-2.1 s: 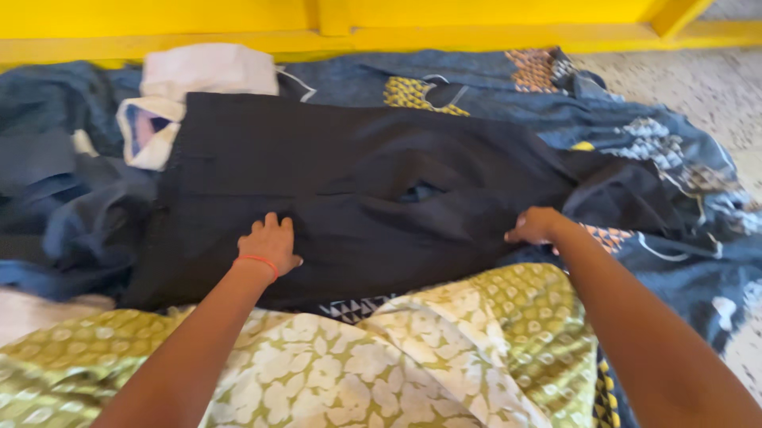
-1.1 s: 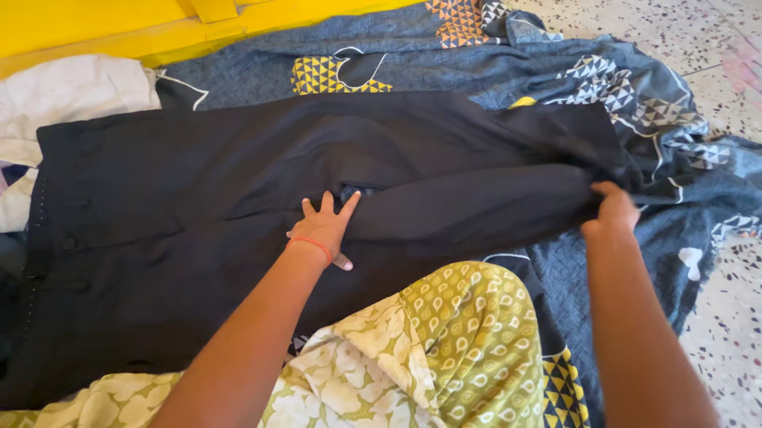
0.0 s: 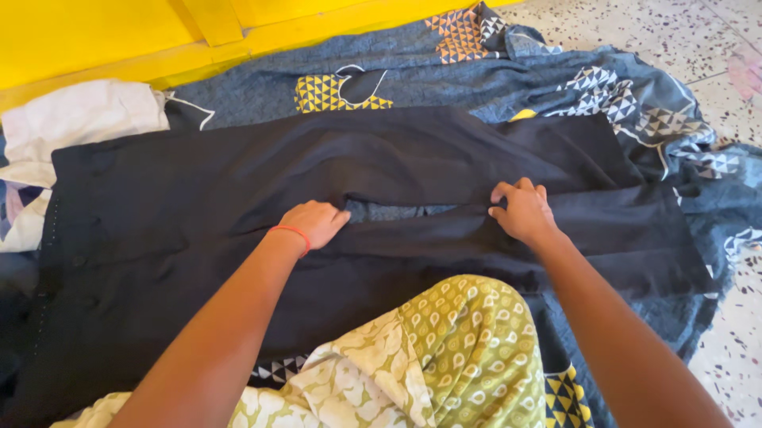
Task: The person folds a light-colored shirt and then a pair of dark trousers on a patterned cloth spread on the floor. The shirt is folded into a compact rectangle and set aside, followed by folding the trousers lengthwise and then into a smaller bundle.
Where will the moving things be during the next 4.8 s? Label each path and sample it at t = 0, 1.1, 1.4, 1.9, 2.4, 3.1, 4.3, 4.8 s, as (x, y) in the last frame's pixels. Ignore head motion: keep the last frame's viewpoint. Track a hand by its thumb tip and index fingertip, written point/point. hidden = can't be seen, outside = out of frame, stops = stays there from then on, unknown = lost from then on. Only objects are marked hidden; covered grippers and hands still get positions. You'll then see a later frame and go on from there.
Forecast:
black trousers: (321, 208) (345, 210) (338, 211) (352, 202) (346, 198) (343, 202) (353, 199) (352, 190)
left hand: (345, 217)/(335, 226) (351, 196)/(374, 160) (351, 203)/(380, 153) (349, 207)/(374, 140) (362, 193)/(370, 138) (368, 169)/(355, 114) (407, 186)/(380, 137) (408, 172)/(389, 138)
right hand: (493, 212)/(495, 198) (589, 169)/(622, 165) (593, 158)/(608, 154) (645, 101)/(676, 81) (444, 168)/(446, 141) (546, 146)/(552, 150) (547, 120)/(589, 89) (496, 120)/(516, 96)

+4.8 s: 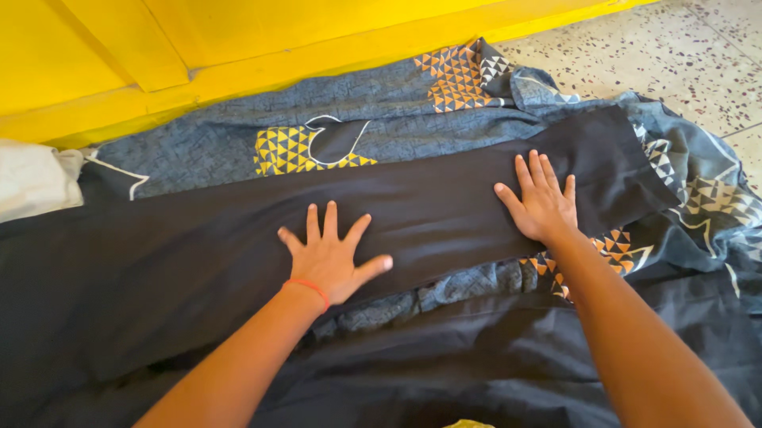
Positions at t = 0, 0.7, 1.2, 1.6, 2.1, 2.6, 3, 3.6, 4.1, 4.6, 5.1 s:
black trousers: (316, 285) (317, 285) (315, 292) (302, 300) (336, 298) (335, 291) (354, 289) (330, 296) (333, 299) (305, 318) (280, 346)
left hand: (386, 267)/(362, 217) (401, 238)/(381, 186) (353, 235)/(332, 188) (262, 223)/(221, 192) (370, 235)/(348, 192) (249, 243)/(216, 203) (427, 213)/(400, 181) (281, 235)/(260, 197) (365, 267)/(337, 225) (365, 284)/(339, 235) (320, 370)/(318, 350)
right hand: (499, 187)/(522, 155) (450, 208)/(455, 170) (403, 223)/(405, 186) (401, 222)/(404, 185) (405, 226)/(409, 189) (405, 223)/(409, 186) (411, 225)/(410, 188) (405, 227)/(409, 191) (404, 226)/(408, 190) (457, 243)/(457, 234) (491, 319)/(492, 297)

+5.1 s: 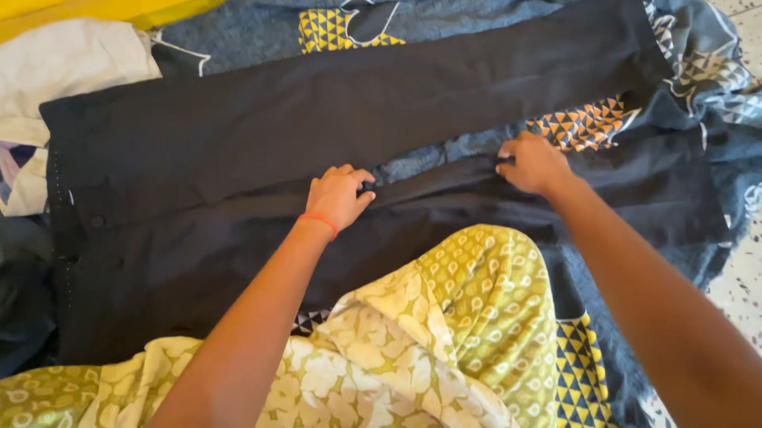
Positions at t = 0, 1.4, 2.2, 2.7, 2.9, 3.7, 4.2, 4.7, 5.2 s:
black trousers: (339, 184) (340, 188) (345, 181) (357, 181) (355, 189) (348, 189) (353, 175) (374, 169) (374, 174)
left hand: (372, 196)/(370, 184) (338, 184)/(341, 191) (332, 179)/(323, 164) (388, 268)/(367, 209) (379, 295)/(372, 240) (380, 252)/(384, 248) (421, 253)/(434, 191) (425, 249)/(438, 181) (420, 255)/(438, 168)
right hand: (500, 167)/(502, 152) (476, 176)/(485, 151) (475, 176)/(483, 152) (491, 215)/(498, 190) (506, 257)/(506, 239) (582, 243)/(571, 229) (688, 208)/(737, 220) outside (539, 176)/(548, 143)

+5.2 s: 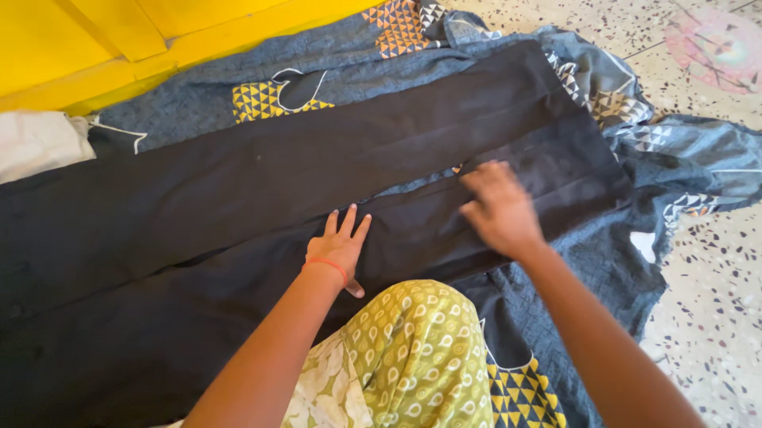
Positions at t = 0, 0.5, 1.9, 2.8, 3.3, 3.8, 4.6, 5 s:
black trousers: (304, 226) (315, 215) (321, 216) (295, 220) (294, 222) stops
left hand: (356, 302)/(368, 213) (356, 213)/(350, 202) (366, 260)/(357, 222) (341, 289)/(321, 243) (337, 281)/(315, 235) (339, 284)/(319, 238) (281, 292)/(254, 254) (275, 278)/(266, 249)
right hand: (467, 211)/(471, 178) (484, 196)/(490, 185) (469, 200)/(474, 179) (407, 232)/(424, 191) (405, 244)/(409, 203) (418, 239)/(425, 196) (389, 260)/(387, 214) (291, 329)/(277, 249)

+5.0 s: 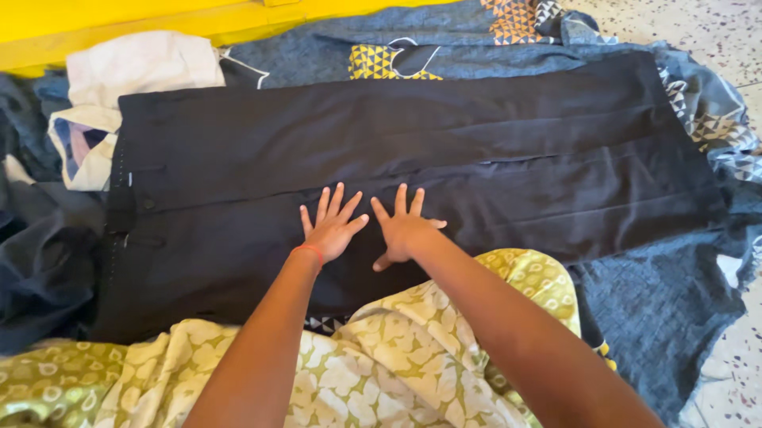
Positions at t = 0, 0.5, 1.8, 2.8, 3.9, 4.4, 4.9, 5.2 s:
black trousers: (399, 178) (394, 183) (374, 174) (376, 178) (379, 177) (369, 178) (370, 178) (363, 177)
left hand: (367, 221)/(358, 194) (345, 289)/(317, 233) (243, 266)/(225, 217) (279, 226)/(264, 192) (228, 219)/(180, 201) (322, 247)/(308, 206) (257, 264)/(241, 213) (199, 311)/(185, 232)
right hand: (377, 267)/(374, 195) (375, 273)/(372, 201) (293, 235)/(310, 186) (309, 235)/(317, 192) (311, 235)/(318, 194) (313, 237)/(318, 195) (309, 236)/(316, 196) (309, 230)/(316, 190)

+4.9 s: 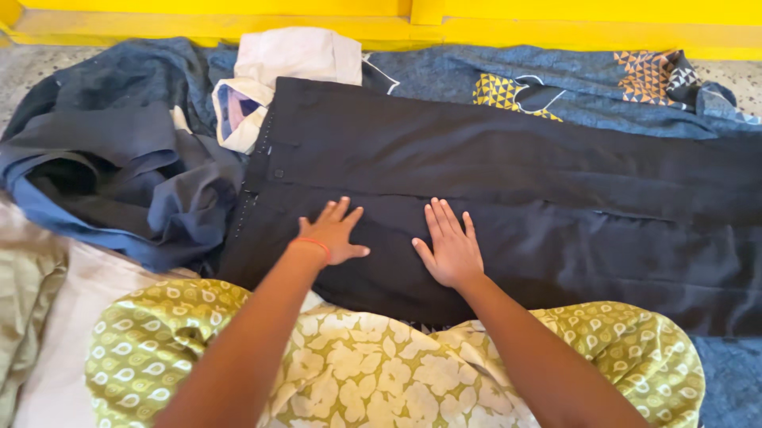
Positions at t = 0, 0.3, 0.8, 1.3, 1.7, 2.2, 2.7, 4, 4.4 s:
black trousers: (488, 202) (484, 200) (483, 203) (483, 206) (478, 202) (486, 200) (486, 197) (498, 198) (495, 188)
left hand: (364, 254)/(358, 205) (308, 283)/(309, 210) (307, 256)/(318, 212) (333, 264)/(318, 210) (430, 241)/(422, 202) (314, 233)/(303, 192) (272, 278)/(268, 212) (281, 263)/(282, 228) (280, 279)/(286, 251)
right hand: (417, 241)/(431, 206) (418, 236)/(431, 201) (336, 265)/(347, 223) (425, 239)/(438, 210) (426, 239)/(439, 207) (427, 238)/(439, 206) (416, 245)/(435, 209) (533, 241)/(531, 234) (549, 206)/(553, 211)

